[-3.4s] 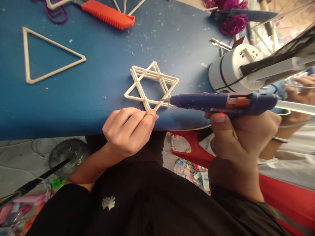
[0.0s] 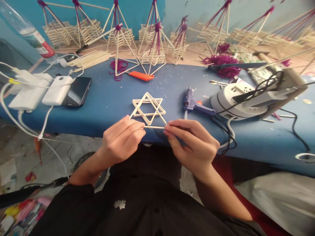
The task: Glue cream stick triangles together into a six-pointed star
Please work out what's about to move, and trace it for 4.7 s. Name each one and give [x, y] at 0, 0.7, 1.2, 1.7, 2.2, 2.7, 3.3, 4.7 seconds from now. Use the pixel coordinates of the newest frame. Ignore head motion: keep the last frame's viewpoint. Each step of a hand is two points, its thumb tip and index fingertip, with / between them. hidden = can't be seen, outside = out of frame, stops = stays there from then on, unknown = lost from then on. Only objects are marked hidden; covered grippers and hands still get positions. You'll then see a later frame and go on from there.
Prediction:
cream stick triangle: [147, 115] [151, 104] [150, 105] [149, 106] [149, 106] [149, 106] [151, 109] [150, 111]
left hand: [139, 132]/[145, 137] [137, 113]/[138, 114] [138, 111]/[138, 112] [139, 112]/[139, 113] [139, 113]/[138, 113] [137, 113]/[137, 115] [136, 115]/[138, 114] [140, 94]/[141, 98]
right hand: [168, 131]/[163, 129] [168, 114]/[167, 115] [166, 112]/[164, 113] [166, 114]/[164, 114] [166, 113]/[163, 111] [166, 112]/[163, 111] [165, 115]/[164, 110] [166, 103]/[163, 101]

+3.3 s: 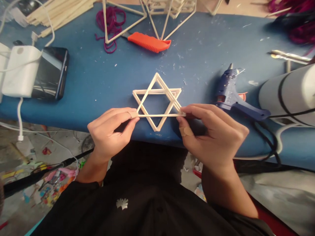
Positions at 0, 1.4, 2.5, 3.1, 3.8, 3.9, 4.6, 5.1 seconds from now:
layered cream stick star: [157, 104] [159, 99] [158, 102] [153, 101] [150, 97] [151, 98] [153, 106] [150, 103]
cream stick triangle: [158, 102] [160, 96] [159, 100] [154, 99] [150, 96] [151, 97] [152, 107] [150, 105]
left hand: [136, 117]/[138, 117] [143, 84]/[144, 90] [149, 88]/[147, 92] [127, 99]/[126, 102] [126, 103]/[126, 104] [125, 103]/[126, 105] [147, 127]/[134, 89] [147, 128]/[131, 84]
right hand: [180, 118]/[180, 113] [186, 104]/[183, 102] [182, 112]/[179, 114] [187, 104]/[180, 101] [186, 94]/[178, 93] [190, 98]/[181, 98] [162, 125]/[177, 93] [159, 120]/[176, 91]

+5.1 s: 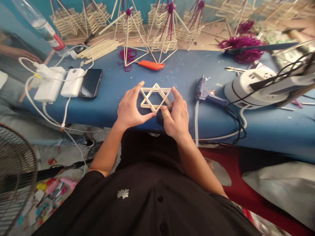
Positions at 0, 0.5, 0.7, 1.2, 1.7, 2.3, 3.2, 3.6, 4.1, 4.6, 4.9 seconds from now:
left hand: [155, 115]/[146, 83] [98, 84]/[90, 80] [103, 82]/[93, 78] [104, 78]/[84, 61] [102, 81]/[83, 63] [87, 79]/[89, 67] [83, 93]/[80, 74] [85, 92]/[82, 73] [84, 79]/[81, 61] [86, 76]/[86, 60] [85, 78]/[83, 59]

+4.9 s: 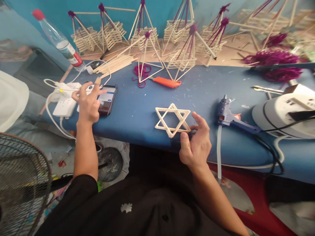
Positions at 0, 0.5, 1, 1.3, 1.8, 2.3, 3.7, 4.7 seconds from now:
layered cream stick star: [172, 120] [173, 120] [172, 121] [173, 120] [172, 119] [167, 119] [165, 122] [165, 122]
cream stick triangle: [172, 119] [173, 119] [172, 120] [173, 120] [172, 119] [167, 119] [165, 121] [165, 121]
left hand: [101, 98]/[100, 79] [105, 109]/[104, 88] [124, 137]/[125, 118] [166, 139]/[158, 110] [166, 135]/[156, 104] [153, 130]/[150, 127] [152, 127]/[153, 125] [151, 127]/[151, 126]
right hand: [181, 134]/[196, 114] [181, 134]/[196, 114] [181, 135]/[197, 116] [184, 132]/[193, 115] [186, 128]/[190, 110] [184, 129]/[182, 122] [181, 129]/[180, 124] [181, 130]/[180, 124]

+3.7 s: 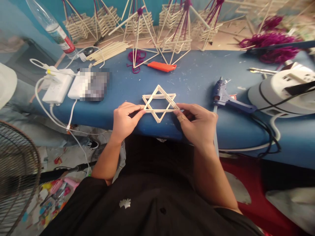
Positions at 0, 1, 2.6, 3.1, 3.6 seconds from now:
left hand: [145, 109]/[146, 108] [145, 110]/[145, 109] [120, 130]/[108, 146] [124, 131]/[115, 150] [127, 131]/[122, 150]

